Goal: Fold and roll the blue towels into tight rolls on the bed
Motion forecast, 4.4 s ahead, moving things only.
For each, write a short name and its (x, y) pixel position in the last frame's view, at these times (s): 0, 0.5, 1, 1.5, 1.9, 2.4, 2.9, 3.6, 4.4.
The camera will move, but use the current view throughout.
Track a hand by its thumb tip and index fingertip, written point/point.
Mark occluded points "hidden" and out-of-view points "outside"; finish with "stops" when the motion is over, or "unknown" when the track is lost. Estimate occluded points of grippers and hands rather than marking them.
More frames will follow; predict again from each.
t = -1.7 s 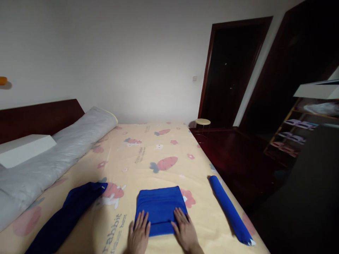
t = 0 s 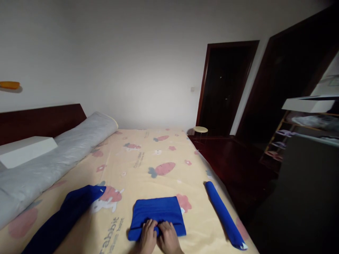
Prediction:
left hand: (150, 232)/(156, 223) (145, 234)/(152, 223) (138, 230)/(143, 218) (146, 226)/(147, 216) (148, 226)/(152, 216) (147, 224)/(149, 212) (142, 219)/(143, 207) (141, 211)/(139, 201) (135, 236)/(143, 223)
right hand: (162, 236)/(157, 228) (163, 231)/(159, 227) (170, 226)/(169, 219) (166, 225)/(167, 215) (160, 225)/(156, 216) (166, 218)/(166, 210) (170, 213)/(172, 204) (170, 209)/(172, 200) (178, 232)/(172, 222)

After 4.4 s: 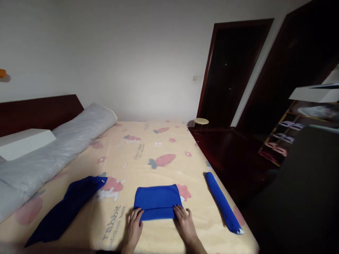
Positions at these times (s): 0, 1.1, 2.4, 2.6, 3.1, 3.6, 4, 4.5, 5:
left hand: (137, 223)/(144, 211) (148, 210)/(149, 201) (147, 203)/(146, 195) (142, 203)/(142, 195) (145, 221)/(147, 208) (140, 213)/(146, 204) (149, 212)/(151, 203) (146, 210)/(145, 198) (144, 219)/(146, 205)
right hand: (178, 219)/(172, 210) (168, 209)/(167, 201) (171, 200)/(171, 193) (174, 200)/(176, 192) (173, 217)/(169, 205) (173, 210)/(168, 200) (163, 212)/(161, 201) (169, 208)/(168, 196) (174, 211)/(169, 198)

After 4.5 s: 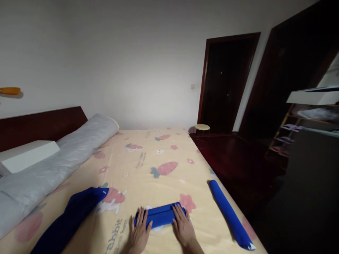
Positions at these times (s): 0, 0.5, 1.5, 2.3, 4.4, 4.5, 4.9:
blue towel: (160, 217) (161, 219) (159, 224) (160, 225) (172, 239) (177, 240) (210, 187)
left hand: (149, 224)/(148, 211) (147, 235)/(149, 218) (155, 234)/(156, 214) (158, 233)/(159, 213) outside/(168, 244) outside/(167, 244) outside/(170, 243)
right hand: (173, 221)/(171, 208) (178, 225)/(173, 210) (164, 235)/(157, 214) (164, 234)/(158, 213) (172, 231)/(168, 220) (177, 222)/(174, 210) (208, 168)/(208, 162)

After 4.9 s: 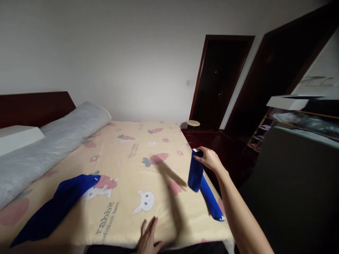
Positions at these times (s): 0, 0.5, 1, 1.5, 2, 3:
blue towel: (195, 171) (198, 182) (200, 194) stops
blue towel: (57, 204) (57, 204) (57, 204) (60, 202) (90, 194) (152, 214)
left hand: (158, 242)/(157, 219) (156, 238)/(157, 219) (121, 200)/(122, 194) (56, 229)/(58, 227) (113, 180)/(114, 178) (151, 194)/(155, 194)
right hand: (195, 156)/(196, 151) (205, 187)/(211, 186) (210, 214)/(213, 211) unknown

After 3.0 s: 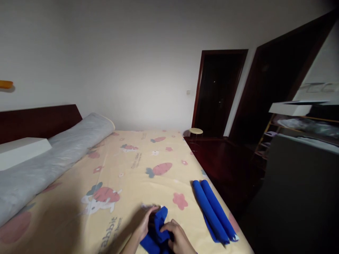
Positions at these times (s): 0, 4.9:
blue towel: (157, 231) (152, 219)
left hand: (156, 208)/(160, 208) (102, 210)/(102, 205)
right hand: (173, 247)/(161, 232) (209, 245)/(210, 242)

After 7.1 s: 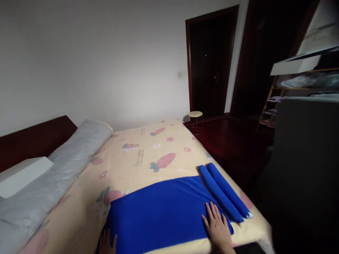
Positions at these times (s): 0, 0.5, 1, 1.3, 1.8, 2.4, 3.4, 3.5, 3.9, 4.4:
blue towel: (163, 214) (166, 209) (165, 212) (164, 209) (162, 211) (162, 207) stops
right hand: (202, 216)/(205, 204) (169, 219)/(164, 206) (179, 208)/(176, 198) (167, 213)/(163, 203) (190, 202)/(189, 193) (185, 191)/(185, 183) (195, 188)/(198, 180) (195, 188)/(197, 180) (161, 197)/(159, 189) (193, 185)/(197, 178)

